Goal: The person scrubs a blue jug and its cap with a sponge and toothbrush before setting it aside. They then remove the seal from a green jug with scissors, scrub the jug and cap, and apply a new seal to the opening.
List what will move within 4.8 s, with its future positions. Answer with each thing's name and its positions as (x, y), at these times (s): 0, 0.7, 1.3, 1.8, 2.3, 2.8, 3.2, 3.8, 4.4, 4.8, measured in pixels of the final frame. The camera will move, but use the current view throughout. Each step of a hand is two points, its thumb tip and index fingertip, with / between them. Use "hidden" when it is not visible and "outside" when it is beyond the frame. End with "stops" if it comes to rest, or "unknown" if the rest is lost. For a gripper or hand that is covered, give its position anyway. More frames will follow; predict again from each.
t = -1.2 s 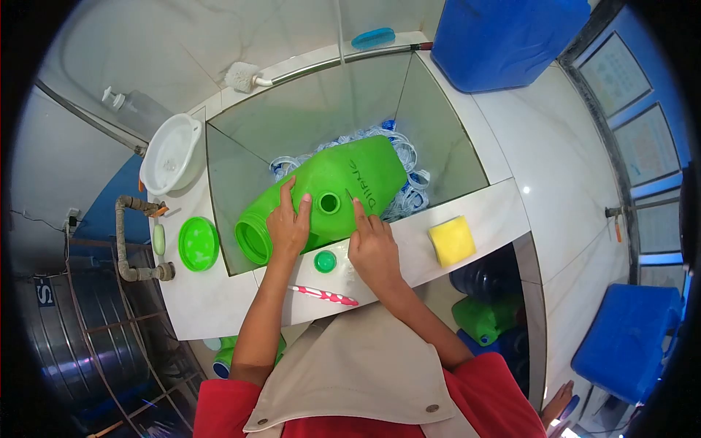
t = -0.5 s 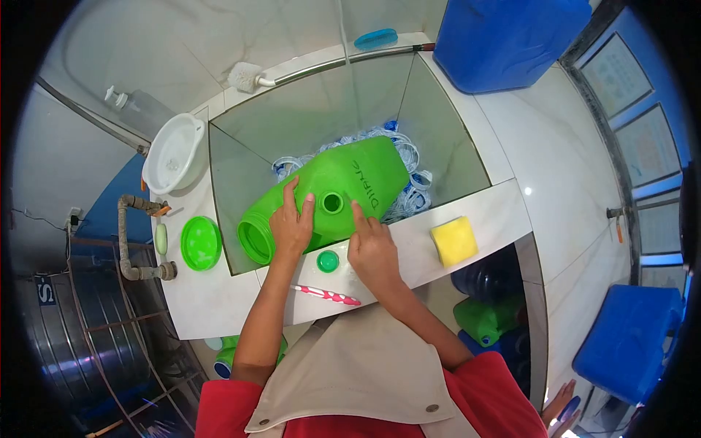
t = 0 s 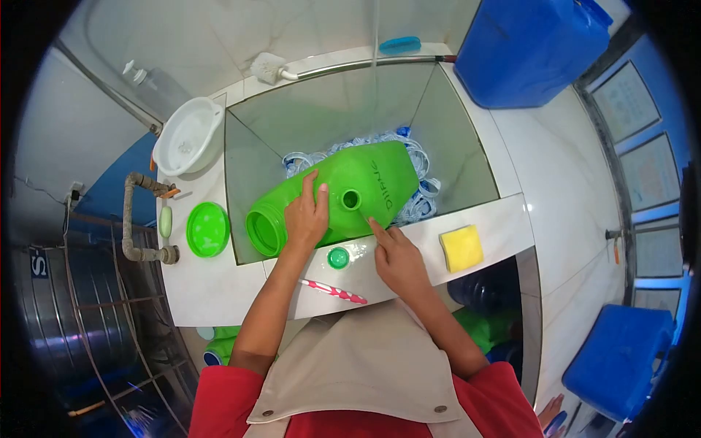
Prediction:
green plastic jug: (337, 195) (327, 180) (310, 183) (301, 183) (302, 180) (303, 178) (315, 174) (337, 158) (339, 139) (332, 147)
pink and white toothbrush: (332, 290) (332, 290) (364, 211) (356, 144) (353, 138) (354, 145) (332, 181) (407, 112) (380, 67) (376, 62)
teal-handled scissors: (370, 222) (393, 259) (409, 262) stops
left hand: (324, 184)/(315, 171) (313, 124)/(306, 134) (299, 121)/(305, 131) (295, 123)/(301, 126) (296, 125)/(299, 126) (299, 125)/(300, 124) (300, 127)/(301, 125) (346, 87)/(337, 98) (359, 78)/(350, 77) (346, 81)/(337, 81)
right hand: (378, 246)/(375, 218) (386, 275)/(385, 257) (380, 233)/(371, 218) (371, 169)/(347, 139) (354, 145)/(350, 133) (353, 162)/(354, 143) (333, 199)/(341, 166) (419, 122)/(409, 108) (388, 57)/(386, 55) (386, 61)/(386, 56)

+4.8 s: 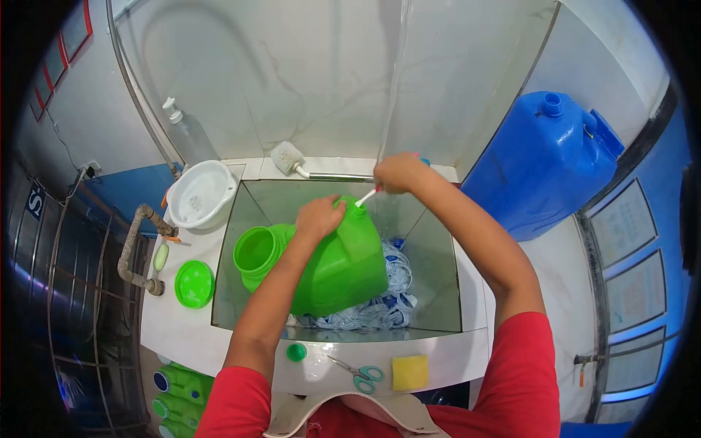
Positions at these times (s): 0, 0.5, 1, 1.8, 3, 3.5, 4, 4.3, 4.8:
green plastic jug: (318, 260) (319, 257) (317, 256) (351, 254) (368, 247) (363, 248) (332, 270) (322, 281) (309, 264)
pink and white toothbrush: (378, 188) (374, 223) (375, 220) (389, 160) (380, 167) (374, 167) (474, 266) (472, 283) (472, 283)
yellow sponge: (410, 372) (410, 372) (410, 372) (410, 372) (410, 372) (410, 372) (410, 372) (410, 372) (422, 278)
left hand: (345, 204)/(339, 198) (351, 220)/(351, 211) (343, 223)/(344, 213) (397, 277)/(394, 259) (371, 206)/(366, 201) (369, 232)/(358, 223) (313, 279)/(305, 268) (297, 290)/(288, 282) (234, 290)/(230, 282)
right hand: (385, 193)/(387, 187) (375, 223)/(384, 228) (378, 222)/(382, 222) (379, 169)/(376, 174) (364, 168)/(361, 172) (369, 178)/(371, 182) (473, 276)/(475, 266) (420, 369)/(414, 338) (431, 278)/(424, 263)

